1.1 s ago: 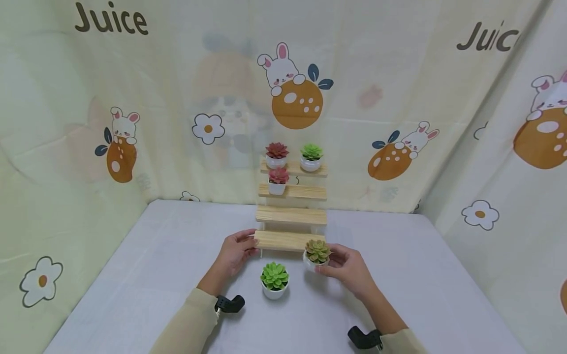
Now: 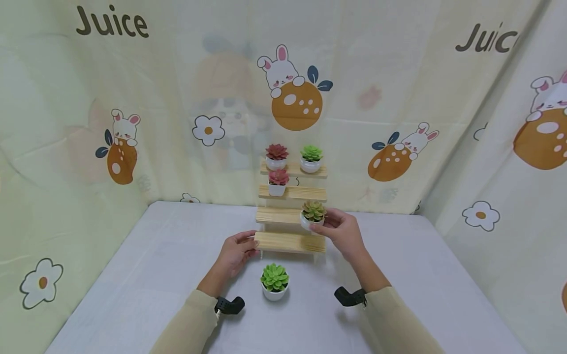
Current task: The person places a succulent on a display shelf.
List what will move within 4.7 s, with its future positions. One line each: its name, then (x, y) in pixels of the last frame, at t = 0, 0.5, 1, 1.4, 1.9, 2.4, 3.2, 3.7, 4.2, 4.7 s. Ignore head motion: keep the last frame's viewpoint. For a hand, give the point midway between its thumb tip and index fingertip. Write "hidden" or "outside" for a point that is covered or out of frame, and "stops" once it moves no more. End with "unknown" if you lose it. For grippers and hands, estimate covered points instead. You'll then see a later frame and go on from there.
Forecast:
olive-brown succulent in round white pot: (313, 214) (312, 198) (310, 188) stops
right hand: (321, 216) (320, 201) (318, 191) (317, 188) (319, 186) (322, 187) (308, 233) (289, 270) (283, 277) (282, 277)

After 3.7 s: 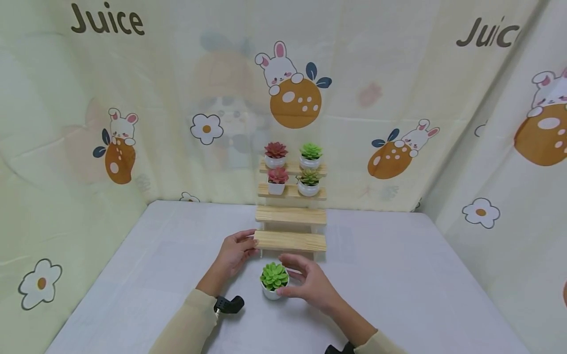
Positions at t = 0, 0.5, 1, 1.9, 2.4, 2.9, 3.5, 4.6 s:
bright green succulent in round white pot: (275, 280) (275, 280) (274, 280) (274, 273) (273, 260) (274, 235) (275, 210) (274, 204)
right hand: (289, 269) (283, 275) (282, 276) (281, 269) (281, 256) (284, 232) (285, 207) (285, 202)

